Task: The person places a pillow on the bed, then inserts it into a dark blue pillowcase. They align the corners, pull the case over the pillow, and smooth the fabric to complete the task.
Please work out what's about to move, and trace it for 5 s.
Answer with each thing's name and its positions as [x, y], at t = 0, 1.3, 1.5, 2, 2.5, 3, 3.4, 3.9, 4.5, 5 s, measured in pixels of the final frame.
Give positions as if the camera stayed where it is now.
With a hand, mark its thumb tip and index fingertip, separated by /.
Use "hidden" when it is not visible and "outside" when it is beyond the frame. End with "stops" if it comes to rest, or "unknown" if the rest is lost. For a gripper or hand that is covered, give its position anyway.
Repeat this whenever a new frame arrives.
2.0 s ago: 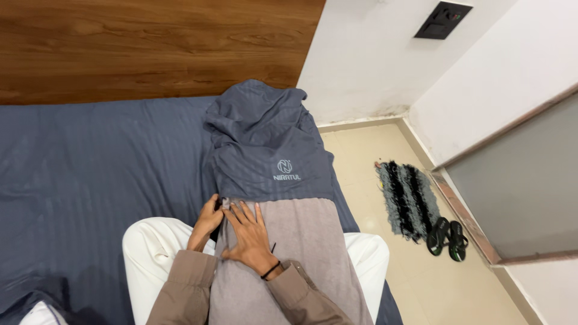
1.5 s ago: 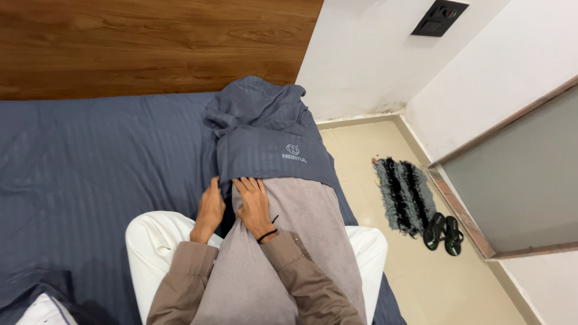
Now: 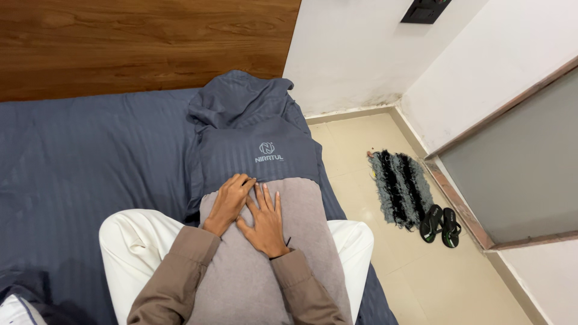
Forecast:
taupe pillow: [284, 230] [267, 241] [268, 239] [280, 236] [278, 245] [275, 247] [266, 243] [258, 242] [244, 247] [270, 233]
left hand: [245, 191]/[254, 178] [249, 191]/[251, 181] [256, 188]/[256, 178] [319, 171]/[320, 169] [313, 190]/[316, 186] [288, 191]/[294, 186] [247, 183]/[251, 173] [214, 189]/[209, 176] [203, 184]/[193, 176] [210, 202]/[204, 189]
right hand: [237, 220]/[245, 193] [322, 194]/[318, 197] [318, 192]/[308, 194] [312, 192]/[304, 187] [312, 194]/[310, 190] [317, 191]/[313, 191] [319, 193]/[319, 189] [312, 201]/[316, 184] [242, 220]/[242, 196] [211, 213]/[203, 201]

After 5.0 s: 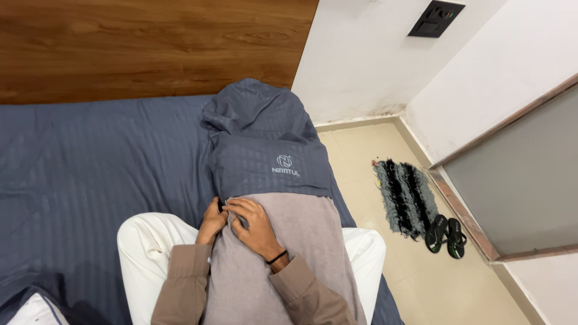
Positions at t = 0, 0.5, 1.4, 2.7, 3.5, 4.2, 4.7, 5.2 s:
taupe pillow: [284, 242] [290, 243] [294, 247] [275, 262] [284, 256] [294, 256] [278, 253] [280, 211]
dark blue pillowcase with logo: [266, 143] [265, 143] [270, 144] [275, 143] [278, 146] [270, 147] [271, 142] [284, 107]
left hand: [224, 208]/[217, 195] [213, 191]/[216, 194] [242, 199]/[243, 185] [282, 202]/[286, 189] [288, 205]/[291, 195] [333, 203]/[331, 204] [285, 182]/[294, 172] [220, 155]/[216, 136]
right hand: [232, 221]/[224, 208] [227, 226]/[226, 204] [241, 230]/[244, 207] [274, 228]/[278, 205] [330, 209]/[334, 203] [328, 204]/[315, 208] [330, 203]/[328, 203] [357, 152]/[355, 143]

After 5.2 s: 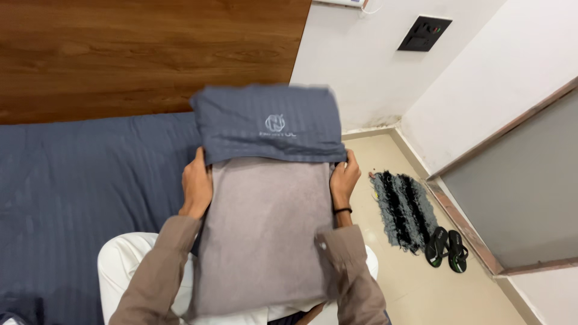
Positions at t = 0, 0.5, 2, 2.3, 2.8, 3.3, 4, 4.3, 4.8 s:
taupe pillow: [266, 226] [261, 230] [285, 230] [288, 229] [264, 244] [275, 238] [288, 244] [281, 241] [257, 238]
dark blue pillowcase with logo: [268, 122] [255, 137] [258, 146] [258, 148] [259, 148] [261, 150] [262, 148] [263, 152] [259, 146]
left hand: [206, 171]/[202, 152] [211, 190]/[207, 174] [239, 201]/[249, 185] [241, 198]/[248, 187] [272, 196]/[279, 189] [277, 193]/[282, 188] [312, 199]/[314, 199] [295, 197]/[300, 188] [212, 208]/[200, 185]
right hand: [342, 165]/[340, 156] [303, 194]/[305, 181] [240, 210]/[250, 189] [241, 214]/[251, 191] [268, 211]/[280, 191] [293, 207]/[295, 192] [314, 200]/[306, 199] [316, 202]/[315, 198] [270, 213]/[265, 200]

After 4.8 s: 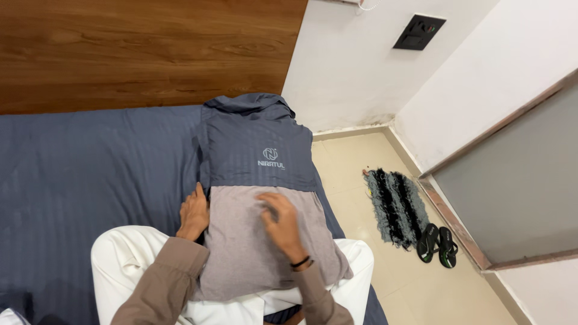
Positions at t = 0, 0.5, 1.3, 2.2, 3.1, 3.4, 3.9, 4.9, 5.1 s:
taupe pillow: [253, 237] [264, 230] [262, 231] [257, 250] [252, 247] [257, 245] [265, 241] [273, 256] [276, 256]
dark blue pillowcase with logo: [256, 144] [251, 145] [244, 145] [245, 149] [252, 151] stops
left hand: [207, 206]/[195, 184] [209, 197]/[204, 186] [194, 205]/[190, 185] [216, 202]/[219, 193] [242, 200]/[244, 191] [269, 195]/[275, 184] [268, 197]/[269, 192] [306, 206]/[309, 206] [303, 210]/[311, 205]
right hand: [267, 211]/[261, 199] [204, 230]/[207, 203] [209, 223]/[211, 201] [225, 238]/[226, 208] [250, 220]/[260, 197] [260, 221]/[273, 198] [285, 209]/[289, 194] [307, 201]/[301, 200] [309, 202]/[304, 205]

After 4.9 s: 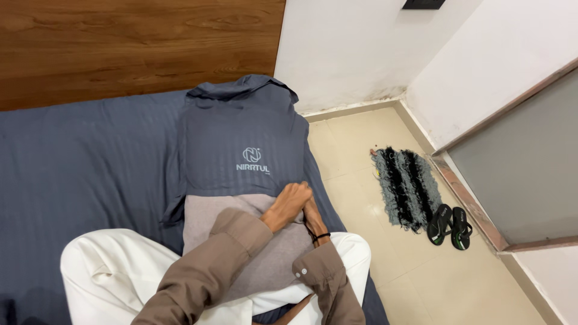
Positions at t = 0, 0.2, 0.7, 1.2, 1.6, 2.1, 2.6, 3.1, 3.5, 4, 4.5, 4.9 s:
taupe pillow: [266, 251] [269, 251] [243, 243] [246, 247] [244, 247] [246, 287] [240, 295] [234, 300] [233, 303] [240, 297] [239, 298] [241, 293]
dark blue pillowcase with logo: [239, 142] [240, 142] [237, 141] [236, 144] [234, 141] [236, 177] [233, 182] [233, 177] [232, 181] [239, 178] stops
left hand: [301, 197]/[303, 197] [296, 202]/[304, 196] [179, 195]/[182, 182] [183, 209]/[186, 197] [184, 202]/[178, 179] [179, 240]/[193, 227] [241, 196]/[234, 179] [240, 203]/[240, 203] [229, 205]/[226, 202] [204, 199]/[202, 198] [188, 204]/[188, 201] [182, 200]/[184, 198]
right hand: [303, 190]/[297, 188] [305, 191]/[300, 194] [308, 190]/[312, 186] [308, 203]/[311, 195] [307, 191]/[308, 186] [315, 252]/[320, 248] [287, 196]/[286, 184] [264, 199]/[266, 191] [268, 211]/[270, 205] [297, 203]/[298, 201] [304, 207]/[302, 204] [313, 211]/[310, 198]

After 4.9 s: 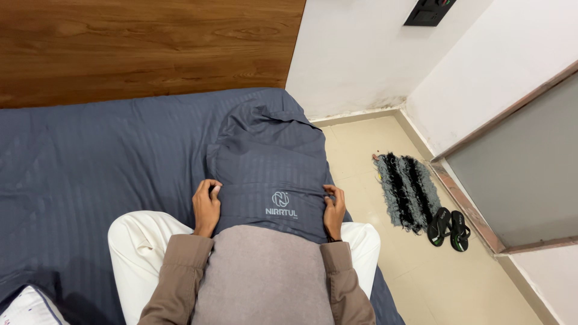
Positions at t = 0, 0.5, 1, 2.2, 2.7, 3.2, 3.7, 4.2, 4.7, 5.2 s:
taupe pillow: [266, 269] [267, 261] [265, 251] [263, 254] [264, 252] [267, 252] [265, 251] [264, 249] [265, 255] [267, 258]
dark blue pillowcase with logo: [268, 167] [270, 164] [264, 149] [261, 154] [261, 153] [263, 153] [262, 152] [264, 153] [266, 156] [266, 159]
left hand: [216, 186]/[217, 184] [219, 177]/[218, 172] [217, 186]/[214, 176] [251, 169]/[250, 161] [245, 180]/[245, 181] [241, 181]/[240, 181] [248, 182]/[245, 180] [223, 178]/[223, 173] [219, 175]/[217, 171] [212, 180]/[213, 188]
right hand: [329, 200]/[326, 188] [326, 185]/[324, 181] [327, 177]/[328, 177] [288, 174]/[287, 174] [296, 175]/[295, 175] [301, 179]/[301, 178] [300, 178]/[301, 176] [326, 187]/[321, 174] [327, 182]/[325, 178] [332, 187]/[330, 185]

